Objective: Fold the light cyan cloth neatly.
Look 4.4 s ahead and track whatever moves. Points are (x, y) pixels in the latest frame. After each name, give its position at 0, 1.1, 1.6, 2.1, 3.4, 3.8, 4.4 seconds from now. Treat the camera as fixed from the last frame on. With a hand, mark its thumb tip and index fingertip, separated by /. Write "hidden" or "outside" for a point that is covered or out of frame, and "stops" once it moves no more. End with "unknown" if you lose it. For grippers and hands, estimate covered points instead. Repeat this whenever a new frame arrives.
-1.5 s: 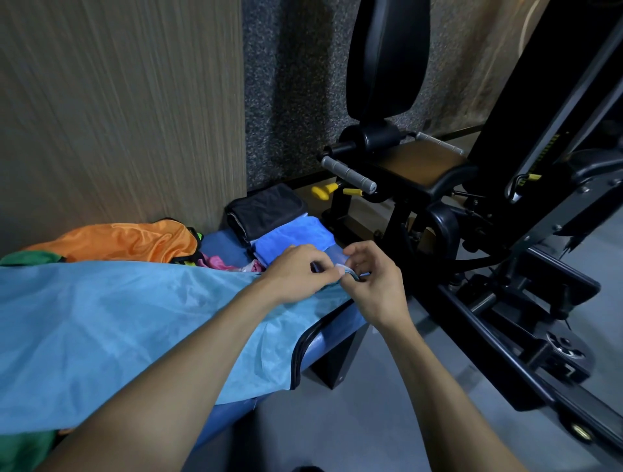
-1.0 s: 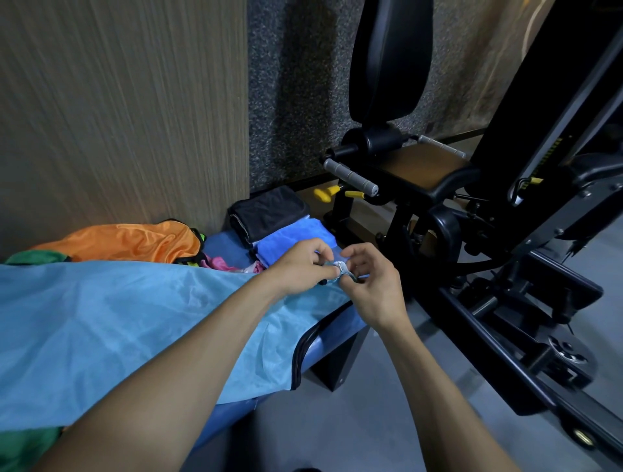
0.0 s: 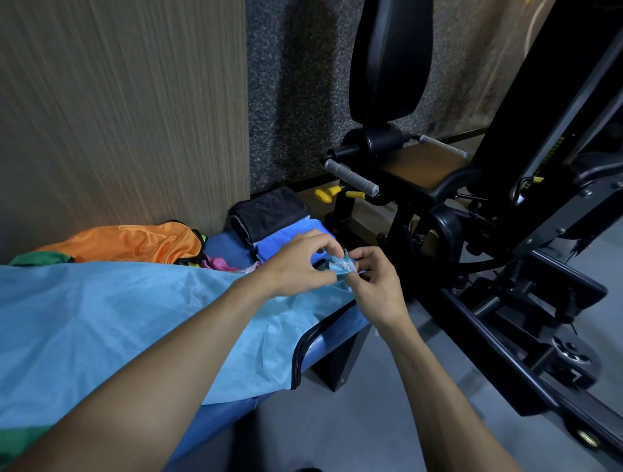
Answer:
light cyan cloth bib: (127, 326) (138, 319) (129, 331) (145, 340) (55, 341) (74, 345) (65, 342)
left hand: (334, 274)/(341, 260) (357, 247)/(353, 252) (275, 311)/(275, 291) (143, 326)/(155, 296) outside (22, 301)/(33, 268) (73, 340)/(58, 279)
right hand: (348, 275)/(349, 258) (356, 270)/(362, 256) (351, 259)/(349, 273) (281, 226)/(280, 239) (129, 272)/(144, 258) (135, 275)/(167, 264) (128, 286)/(129, 292)

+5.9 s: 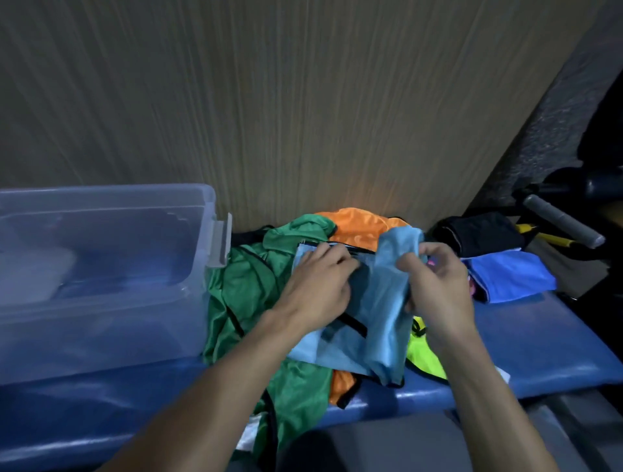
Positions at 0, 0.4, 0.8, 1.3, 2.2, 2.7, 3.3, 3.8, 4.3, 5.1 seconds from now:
light cyan cloth bib: (358, 311) (409, 318) (363, 310) (335, 302) (350, 306) (347, 300) (340, 281) (328, 303) (348, 322) (328, 328)
left hand: (340, 281)/(353, 268) (401, 301)/(400, 262) (346, 288)/(366, 265) (309, 252)/(316, 254) (346, 286)/(335, 252) (344, 294)/(342, 278) (320, 323)/(339, 288) (310, 316)/(289, 327) (304, 262)/(316, 263) (300, 294)/(300, 256)
right hand: (402, 262)/(407, 258) (476, 281)/(474, 274) (394, 259)/(406, 244) (303, 280)/(309, 244) (364, 273)/(375, 300) (367, 269)/(373, 286) (371, 282)/(382, 271) (344, 300)/(355, 304) (372, 270)/(373, 276) (348, 356)/(362, 313)

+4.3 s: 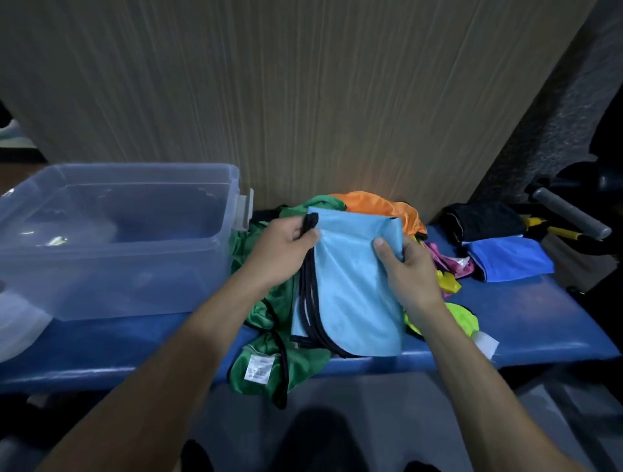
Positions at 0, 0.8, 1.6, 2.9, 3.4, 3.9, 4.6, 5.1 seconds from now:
light cyan cloth bib: (350, 284) (333, 293) (334, 293) (349, 314) (354, 325) (351, 316) (353, 308) (351, 307)
left hand: (314, 230)/(324, 233) (310, 260)/(311, 228) (318, 327)/(328, 313) (309, 329)/(317, 301) (326, 306)/(308, 327) (322, 274)/(307, 309) (312, 287)/(319, 277) (313, 286)/(324, 271)
right hand: (373, 239)/(374, 246) (350, 315)/(364, 281) (358, 338)/(352, 321) (377, 315)/(369, 314) (381, 303)/(377, 311) (383, 289)/(391, 298) (375, 276)/(396, 302) (378, 274)/(394, 298)

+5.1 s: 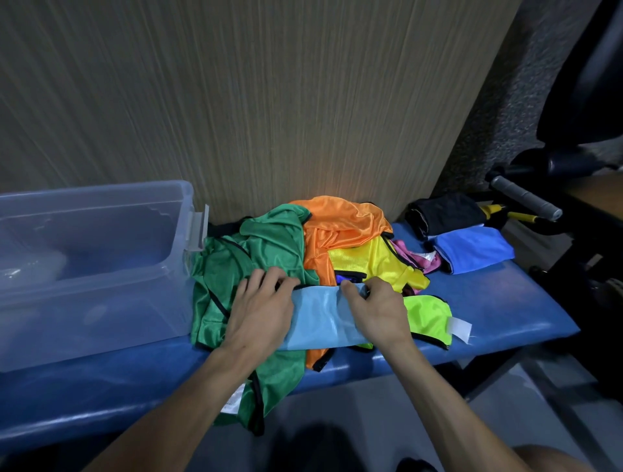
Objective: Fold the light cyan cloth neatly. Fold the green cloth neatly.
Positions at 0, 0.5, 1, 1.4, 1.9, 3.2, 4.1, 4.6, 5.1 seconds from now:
light cyan cloth bib: (319, 317) (355, 301) (441, 253) (494, 252) (476, 236) (481, 240) stops
green cloth bib: (245, 268) (245, 268) (245, 268) (245, 268) (245, 268) (245, 268) (274, 291) (344, 257) (337, 300)
left hand: (281, 298)/(292, 281) (337, 281)/(352, 267) (433, 228)/(431, 215) (488, 232)/(478, 243) (461, 230)/(465, 213) (414, 239)/(420, 225) (272, 267)/(263, 280) (284, 345)/(279, 293) (275, 294)/(268, 268)
right hand: (345, 279)/(363, 302) (356, 260)/(367, 258) (471, 220)/(470, 229) (507, 237)/(529, 230) (477, 244)/(482, 219) (442, 225)/(448, 203) (262, 357)/(278, 269) (424, 206)/(396, 197) (408, 237)/(440, 214)

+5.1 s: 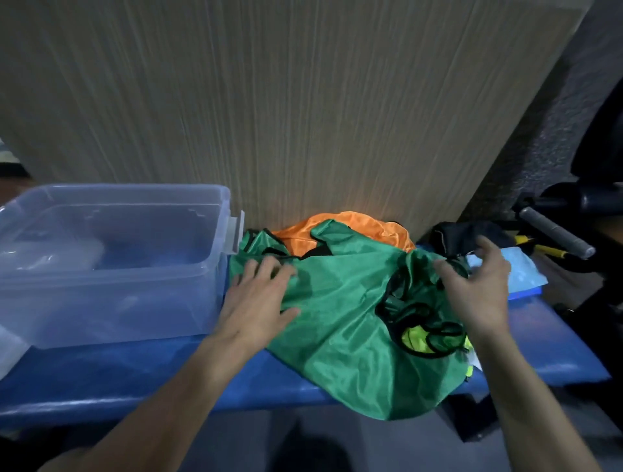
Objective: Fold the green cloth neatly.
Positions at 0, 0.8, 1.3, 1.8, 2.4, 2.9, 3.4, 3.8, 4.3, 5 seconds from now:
green cloth bib: (355, 316) (371, 323) (371, 333) (365, 322) (369, 327) (381, 328) (370, 339) (368, 336) (381, 335) (360, 349)
left hand: (299, 304)/(294, 277) (303, 315)/(297, 273) (302, 293)/(308, 287) (279, 279)/(287, 268) (316, 272)/(342, 241) (304, 244)/(314, 234) (320, 233)/(308, 270) (313, 242)/(329, 251) (355, 283)/(359, 267) (341, 297)/(331, 293)
right hand: (436, 261)/(470, 242) (418, 352)/(403, 333) (342, 316)/(341, 283) (394, 294)/(378, 287) (406, 294)/(400, 296) (436, 267)/(437, 265) (378, 262)/(391, 291) (367, 257)/(369, 272) (373, 247)/(363, 259) (336, 296)/(337, 292)

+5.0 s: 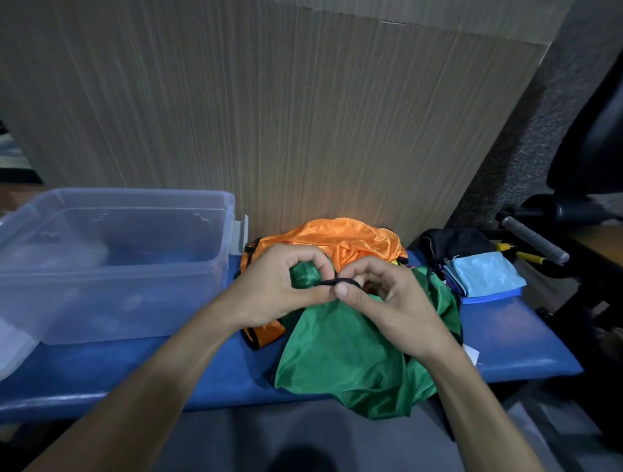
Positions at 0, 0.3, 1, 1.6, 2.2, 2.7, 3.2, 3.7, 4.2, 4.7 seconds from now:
green cloth bib: (355, 346) (352, 345) (378, 335) (370, 394) (293, 450) (365, 369) (286, 390) (318, 387) (273, 389) (264, 385)
left hand: (341, 289)/(332, 286) (321, 260)/(336, 254) (325, 234)/(333, 212) unknown
right hand: (337, 288)/(337, 285) (342, 281)/(342, 280) (378, 207)/(376, 211) unknown

